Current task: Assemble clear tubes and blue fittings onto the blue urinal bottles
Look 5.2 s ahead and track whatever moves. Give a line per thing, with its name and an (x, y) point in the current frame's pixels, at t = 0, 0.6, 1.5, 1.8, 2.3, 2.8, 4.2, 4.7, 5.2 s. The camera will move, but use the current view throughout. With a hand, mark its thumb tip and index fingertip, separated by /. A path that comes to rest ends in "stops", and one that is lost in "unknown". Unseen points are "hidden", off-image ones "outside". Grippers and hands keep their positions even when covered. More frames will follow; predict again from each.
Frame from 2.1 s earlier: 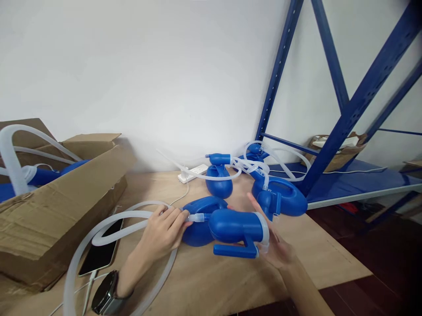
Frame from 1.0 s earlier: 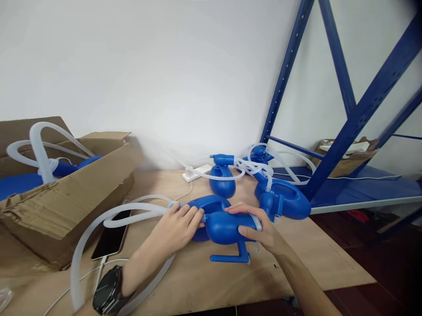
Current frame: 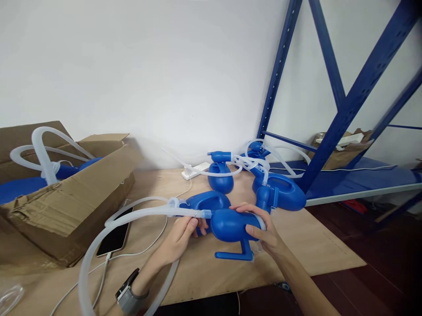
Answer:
blue funnel fitting with handle and clear lid: (234, 226) (236, 229) (267, 226) (283, 211) (244, 199) (221, 190) (220, 188) (213, 187) (201, 177)
long clear corrugated tube: (115, 224) (111, 227) (130, 217) (136, 230) (121, 242) (111, 248) (156, 272) (183, 269) (180, 263)
left hand: (197, 216)/(205, 228) (206, 216)/(207, 238) (168, 218)/(165, 199) (145, 227)/(137, 199) (130, 245)/(125, 232) (131, 235)/(109, 210) (152, 278)/(167, 219) (189, 200)/(188, 194) (188, 205)/(192, 199)
right hand: (244, 226)/(235, 213) (243, 237)/(239, 219) (282, 225)/(269, 214) (306, 210)/(295, 202) (253, 198)/(251, 190) (224, 198)/(225, 178) (225, 197)/(215, 182) (221, 194)/(208, 185) (207, 186)/(198, 177)

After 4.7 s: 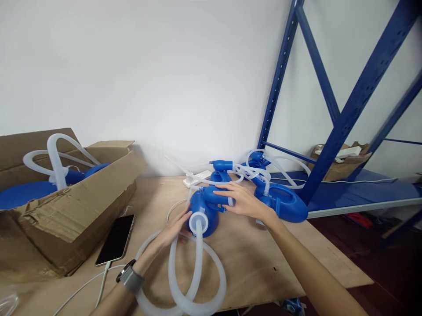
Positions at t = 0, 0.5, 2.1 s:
blue funnel fitting with handle and clear lid: (216, 196) (205, 185) (149, 168)
blue urinal bottle with white cap: (204, 216) (207, 215) (161, 199)
long clear corrugated tube: (185, 281) (182, 274) (118, 214)
left hand: (192, 208)/(191, 202) (191, 213)/(195, 207) (140, 190)/(136, 184)
right hand: (224, 203)/(212, 193) (210, 195)/(201, 185) (243, 247)/(236, 238)

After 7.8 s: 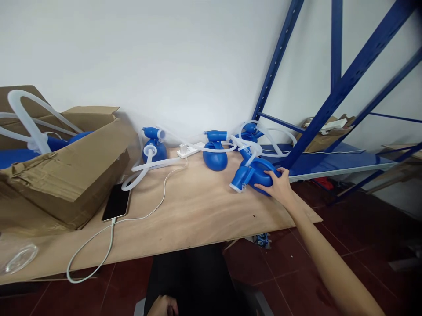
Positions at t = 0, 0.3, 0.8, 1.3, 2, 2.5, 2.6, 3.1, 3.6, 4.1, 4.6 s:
blue urinal bottle with recessed handle: (262, 176) (254, 188) (244, 203) (231, 203) (238, 184) stops
blue funnel fitting with handle: (241, 178) (225, 183) (207, 198) (189, 201) (199, 197) (196, 194) (197, 190) (194, 182) (194, 189) (199, 186) (206, 194)
coiled clear tube with cap: (247, 147) (245, 155) (231, 158) (214, 159) (212, 148) stops
clear plastic lid with strap: (235, 188) (215, 192) (195, 208) (169, 213) (185, 212) (177, 210) (174, 209) (152, 213) (152, 208) stops
white plastic ring: hidden hidden hidden hidden hidden hidden (183, 200) (179, 189) (179, 198) (179, 207) (177, 195)
right hand: (255, 183)/(265, 172) (253, 190)/(256, 186) (251, 203)/(246, 203) (239, 203)/(234, 203) (202, 198)/(197, 190) (203, 188)/(199, 185) (202, 186)/(199, 184) (204, 179)/(197, 172) (198, 190)/(194, 179) (198, 189)/(193, 183) (209, 196)/(196, 194)

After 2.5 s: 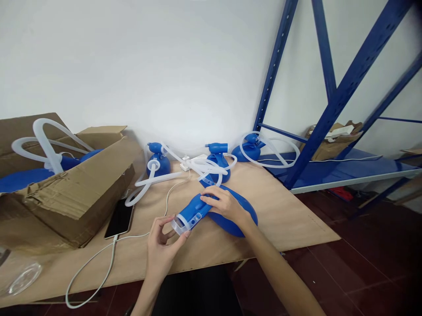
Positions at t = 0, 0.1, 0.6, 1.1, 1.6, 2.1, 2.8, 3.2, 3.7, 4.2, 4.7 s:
blue urinal bottle with recessed handle: (236, 213) (236, 213) (236, 213) (236, 213) (236, 213) (236, 213) (241, 203) (246, 205) stops
blue funnel fitting with handle: (194, 212) (196, 207) (192, 199) (192, 207) (198, 203) (205, 211) (231, 223) stops
coiled clear tube with cap: (207, 167) (207, 167) (207, 167) (207, 167) (207, 167) (207, 167) (213, 166) (214, 167) (215, 169) (217, 170) (212, 169)
clear plastic lid with strap: (179, 227) (175, 226) (154, 230) (154, 224) stops
white plastic ring: hidden (184, 217) (179, 206) (179, 214) (179, 225) (179, 210) (182, 212) stops
left hand: (185, 229)/(174, 220) (183, 227)/(170, 220) (161, 229)/(158, 219) (185, 221)/(183, 224) (179, 225)/(178, 234) (181, 211)/(181, 217) (215, 180)/(216, 179) unknown
right hand: (204, 203)/(200, 200) (203, 201)/(200, 199) (205, 194)/(197, 187) (199, 206)/(195, 194) (200, 204)/(194, 198) (211, 211)/(197, 209) (222, 201)/(221, 177) (227, 200)/(222, 175) (223, 204)/(222, 175) (220, 205)/(222, 178) (220, 205)/(221, 178)

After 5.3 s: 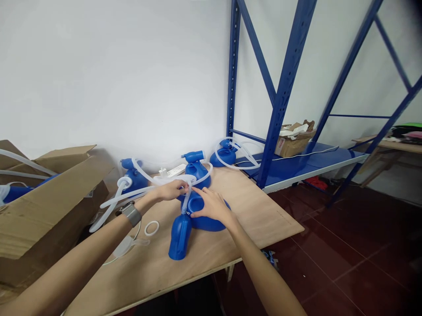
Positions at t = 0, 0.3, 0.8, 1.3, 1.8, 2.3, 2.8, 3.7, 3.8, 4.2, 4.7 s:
blue urinal bottle with recessed handle: (209, 214) (206, 215) (213, 213) (212, 211) (211, 211) (211, 210) (210, 210) (209, 209) (209, 209) (211, 205) (205, 204)
blue funnel fitting with handle: (180, 236) (180, 236) (180, 236) (180, 236) (180, 236) (180, 236) (180, 236) (177, 237) (171, 231) (149, 223) (154, 223)
coiled clear tube with cap: (178, 180) (176, 183) (177, 184) (177, 177) (177, 177) (177, 177) (177, 177) (177, 177) (179, 179) (185, 176) (184, 174)
left hand: (191, 189)/(188, 193) (177, 188)/(174, 195) (145, 175)/(145, 181) (156, 209)/(158, 212) (186, 196)/(180, 201) (188, 199)/(178, 204) (187, 198)/(177, 202) (182, 248)/(176, 228) (175, 242)/(170, 227) (146, 228)/(146, 228) (159, 235)/(154, 226)
right hand: (191, 216)/(192, 186) (189, 217)/(191, 190) (196, 209)/(200, 194) (200, 197)/(202, 193) (200, 197)/(201, 193) (200, 198)/(201, 194) (200, 199)/(199, 194) (202, 194)/(204, 192) (203, 193)/(205, 191) (206, 191)/(208, 182) (176, 200)/(185, 215)

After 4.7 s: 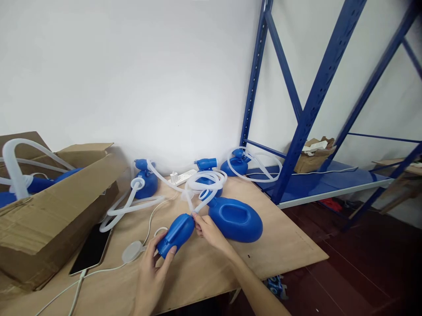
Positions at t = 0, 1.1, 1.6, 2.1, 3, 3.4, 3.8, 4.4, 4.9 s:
blue funnel fitting with handle: (177, 234) (185, 238) (186, 241) (189, 243) (177, 253) (181, 269) (166, 242) (184, 221) (186, 217)
coiled clear tube with cap: (205, 183) (208, 177) (210, 183) (212, 181) (208, 180) (209, 182) (213, 183) stops
left hand: (173, 245)/(167, 233) (174, 259)/(179, 243) (178, 248)/(174, 243) (186, 254)/(179, 232) (176, 238)/(178, 251) (177, 277)/(172, 248) (168, 237)/(159, 236) (184, 222)/(177, 215) (179, 218)/(177, 210)
right hand: (192, 208)/(200, 226) (201, 208)/(200, 226) (211, 205)/(202, 211) (211, 195)/(208, 198) (199, 199)/(201, 206) (203, 195)/(205, 201) (220, 191)/(209, 199) (194, 236)/(196, 217) (209, 239)/(205, 231)

